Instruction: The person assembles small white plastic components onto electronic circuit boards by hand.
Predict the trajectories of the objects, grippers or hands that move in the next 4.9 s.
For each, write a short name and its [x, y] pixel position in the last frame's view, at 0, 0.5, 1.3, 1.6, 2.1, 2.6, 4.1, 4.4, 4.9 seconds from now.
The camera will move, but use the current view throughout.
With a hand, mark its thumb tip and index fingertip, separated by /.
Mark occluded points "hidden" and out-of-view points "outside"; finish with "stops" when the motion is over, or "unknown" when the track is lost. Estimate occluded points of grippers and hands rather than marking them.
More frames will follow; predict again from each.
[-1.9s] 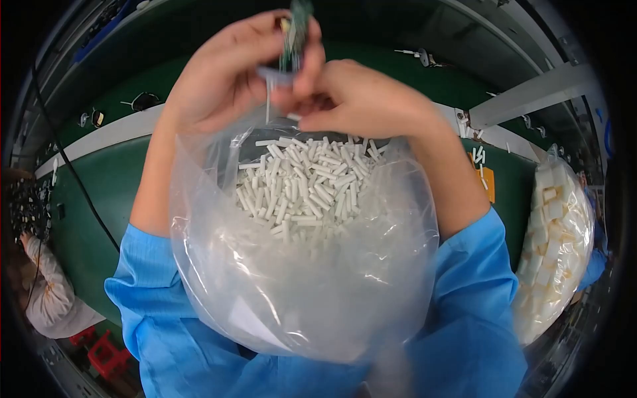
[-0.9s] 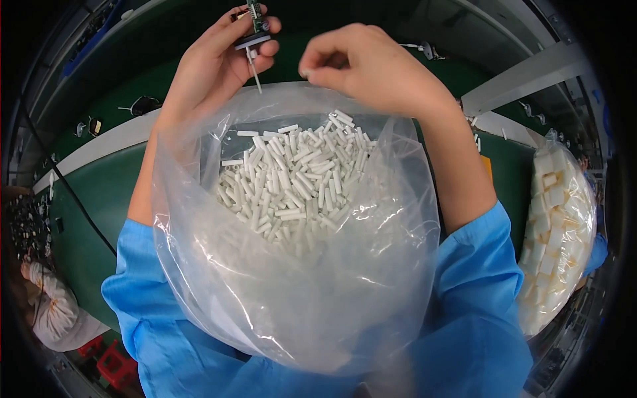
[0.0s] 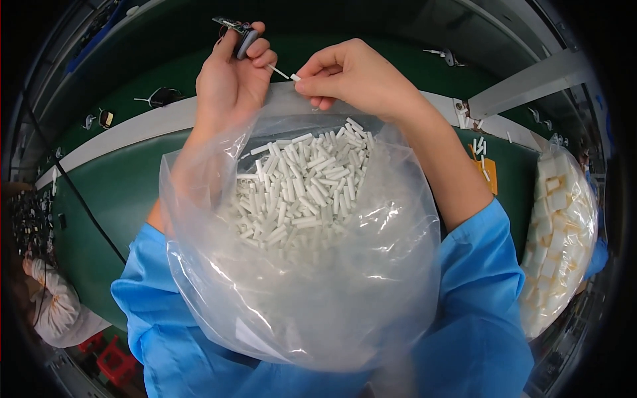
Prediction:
circuit board with grey disc: [239, 34] [249, 15] [258, 23] [287, 11] [266, 35] stops
circuit board with grey disc: [164, 97] [164, 97] [164, 97] [164, 97] [193, 59] [226, 26] [240, 20] [223, 10] [239, 12]
small white tube: [296, 78] [294, 71] [286, 36] [290, 50] stops
small white tube: hidden hidden hidden hidden hidden hidden hidden [288, 142] [273, 75]
left hand: [231, 31]/[251, 26] [243, 14]/[259, 13] [255, 22]/[277, 15] [287, 10]/[298, 13] [219, 51]/[231, 30] [225, 21]/[247, 20] [209, 19]/[226, 8] outside [229, 1]/[251, 4]
right hand: [301, 90]/[302, 88] [297, 83]/[299, 84] [300, 44]/[305, 44] [304, 66]/[310, 55] [311, 156]/[292, 143] [306, 150]/[296, 140] [302, 146]/[298, 143] [297, 153]/[289, 139] [268, 91]/[274, 91]

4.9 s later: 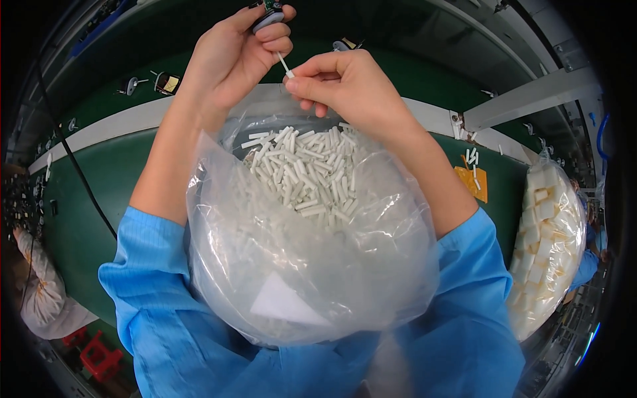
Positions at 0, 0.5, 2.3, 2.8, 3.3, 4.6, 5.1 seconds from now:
circuit board with grey disc: [269, 14] [285, 17] [350, 38] stops
circuit board with grey disc: [167, 83] [167, 83] [248, 14] [275, 19] [288, 13] [284, 12] [299, 41]
small white tube: [290, 75] [304, 37] [338, 40] stops
small white tube: hidden hidden [293, 106] [302, 76] [318, 41] [289, 45] [328, 45]
left hand: [262, 3]/[282, 9] [285, 6]/[304, 11] [253, 4]/[264, 5] [271, 6]/[289, 10] [277, 9]/[296, 15] [294, 4]/[294, 15] [293, 25]/[288, 14]
right hand: [287, 88]/[291, 88] [313, 49]/[316, 45] [300, 115]/[302, 107] [303, 86]/[304, 83] [312, 53]/[316, 48] [337, 53]/[345, 38] [382, 105]/[378, 102]

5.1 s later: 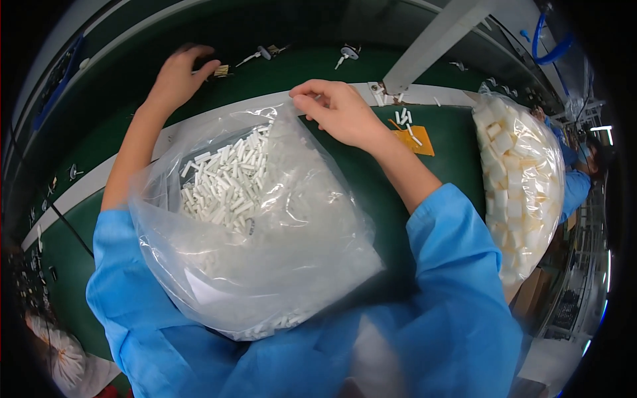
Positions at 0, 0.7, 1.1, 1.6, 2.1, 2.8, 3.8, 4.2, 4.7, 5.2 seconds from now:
clear bag of small white tubes: [254, 219] [253, 221] [300, 227] [234, 213] [183, 241] [108, 244] stops
circuit board with grey disc: [200, 99] [200, 99] [200, 99] [200, 99] [200, 99] [200, 99] [200, 99] [200, 99] [231, 83] [249, 75]
small white tube: [224, 73] [268, 60] stops
small white tube: hidden hidden hidden hidden hidden hidden hidden hidden [431, 124] [313, 142]
handful of small white tubes: [403, 118] [403, 118] [403, 118] [403, 118] [403, 118] [403, 118] [408, 165] [367, 167] [367, 167] [335, 146]
left hand: [213, 58]/[209, 49] [200, 134]/[200, 135] [189, 138]/[191, 98] [381, 252]/[373, 211] [282, 320]/[269, 289] [177, 332]/[155, 328] [371, 115]/[379, 107] [328, 156]/[339, 145] [260, 65]/[232, 65] [245, 79]/[237, 66]
right hand: [297, 100]/[297, 98] [433, 103]/[436, 92] [403, 120]/[401, 108] [373, 112]/[376, 92] [378, 115]/[374, 101] [396, 111]/[396, 98] [408, 168]/[412, 162] [387, 100]/[383, 91] [426, 125]/[424, 118] [314, 139]/[307, 132]

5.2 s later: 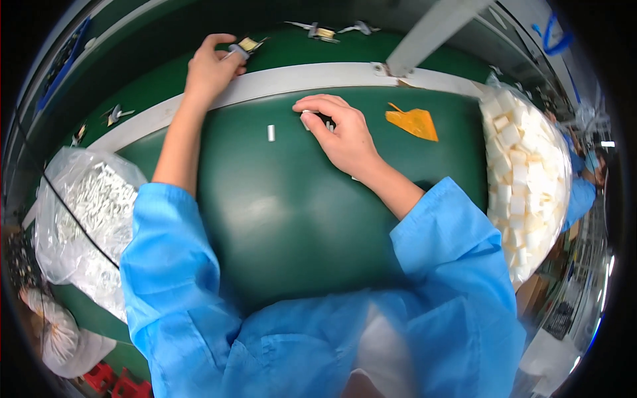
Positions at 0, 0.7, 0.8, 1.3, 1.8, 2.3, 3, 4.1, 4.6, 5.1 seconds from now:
circuit board with grey disc: [242, 49] [218, 44] [228, 37] [235, 42] [255, 45] [255, 31] [337, 37] stops
circuit board with grey disc: [113, 115] [113, 115] [113, 115] [113, 115] [113, 115] [113, 115] [160, 87] [232, 44] [226, 49] [253, 48]
small white tube: [306, 119] [259, 76] [263, 73] [264, 77] [276, 57] [269, 52] [260, 46] stops
small white tube: hidden hidden hidden hidden hidden hidden [263, 133] [258, 83] [257, 84] [277, 57]
handful of small white tubes: [330, 126] [297, 138] stops
left hand: [240, 55]/[233, 42] [231, 36]/[245, 32] [234, 31]/[246, 27] [232, 36]/[243, 36] [253, 40]/[270, 38] [256, 24]/[242, 27] [158, 74]/[145, 79] [226, 32]/[236, 33] [224, 36]/[235, 32] [261, 41]/[271, 41]
right hand: [307, 117]/[300, 110] [266, 77]/[261, 72] [266, 80]/[266, 75] [266, 86]/[271, 87] [281, 62]/[283, 58] [267, 89]/[269, 83] [275, 132]/[268, 128] [263, 90]/[263, 90] [262, 90]/[263, 92] [279, 65]/[284, 56]

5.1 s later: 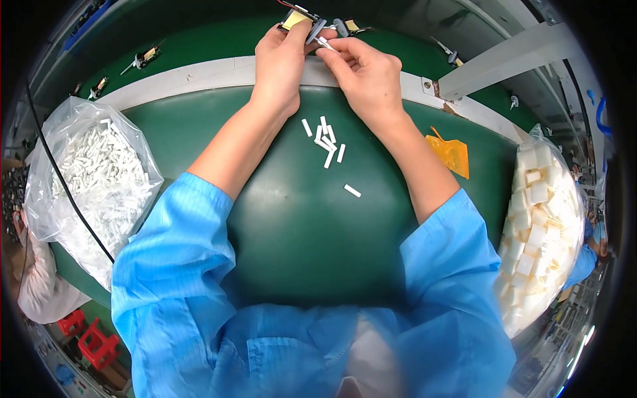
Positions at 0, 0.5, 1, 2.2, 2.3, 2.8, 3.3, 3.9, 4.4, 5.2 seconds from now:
circuit board with grey disc: [303, 23] [279, 22] [328, 23] stops
circuit board with grey disc: [145, 57] [145, 57] [164, 48] [307, 18] [309, 18] [305, 11] [269, 19] stops
circuit board with grey disc: [98, 88] [98, 88] [98, 88] [98, 88] [98, 88] [98, 88] [98, 88] [146, 62] [278, 16] [273, 20]
small white tube: [324, 43] [321, 35] [316, 27] stops
small white tube: hidden hidden [283, 107] [322, 37] [330, 33] [310, 43] [243, 23] stops
left hand: [308, 22]/[319, 24] [284, 11]/[268, 14] [156, 49]/[156, 45] [300, 10]/[314, 13] [312, 16]/[320, 15] [303, 3]/[315, 4] outside [140, 60]/[142, 52] [260, 7]/[273, 4] [262, 13]/[278, 13]
right hand: [322, 53]/[329, 45] [282, 107]/[280, 90] [306, 115]/[300, 110] [323, 44]/[318, 45] [331, 40]/[328, 41] [314, 68]/[324, 35] [277, 121]/[263, 100] [302, 60]/[300, 29] [312, 55]/[301, 42] [296, 65]/[298, 66]

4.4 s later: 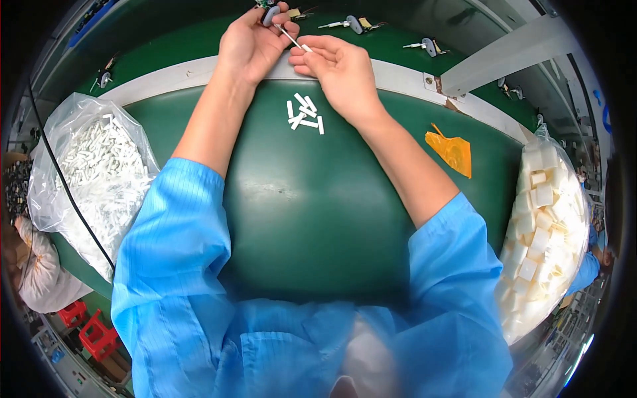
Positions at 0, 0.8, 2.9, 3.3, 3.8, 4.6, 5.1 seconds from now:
circuit board with grey disc: [269, 12] [268, 16] [298, 20] stops
circuit board with grey disc: hidden hidden [155, 25] [275, 15] [280, 12] [314, 12] [292, 20]
circuit board with grey disc: hidden hidden hidden [195, 18] [195, 18] [195, 18] [228, 9]
small white tube: [306, 48] [293, 53] [228, 27] stops
small white tube: hidden hidden [283, 102] [298, 53] [299, 56] [318, 36] [272, 33]
small white tube: hidden hidden hidden [293, 95] [293, 95] [293, 95] [294, 74]
left hand: [261, 4]/[273, 1] [263, 10]/[278, 10] [144, 11]/[150, 16] [268, 9]/[281, 9] [273, 3]/[284, 1] [309, 7]/[316, 9] outside
right hand: [311, 51]/[301, 39] [295, 61]/[298, 63] [296, 98]/[298, 97] [301, 62]/[300, 57] [301, 64]/[303, 66] [312, 51]/[322, 47] [313, 105]/[312, 103]

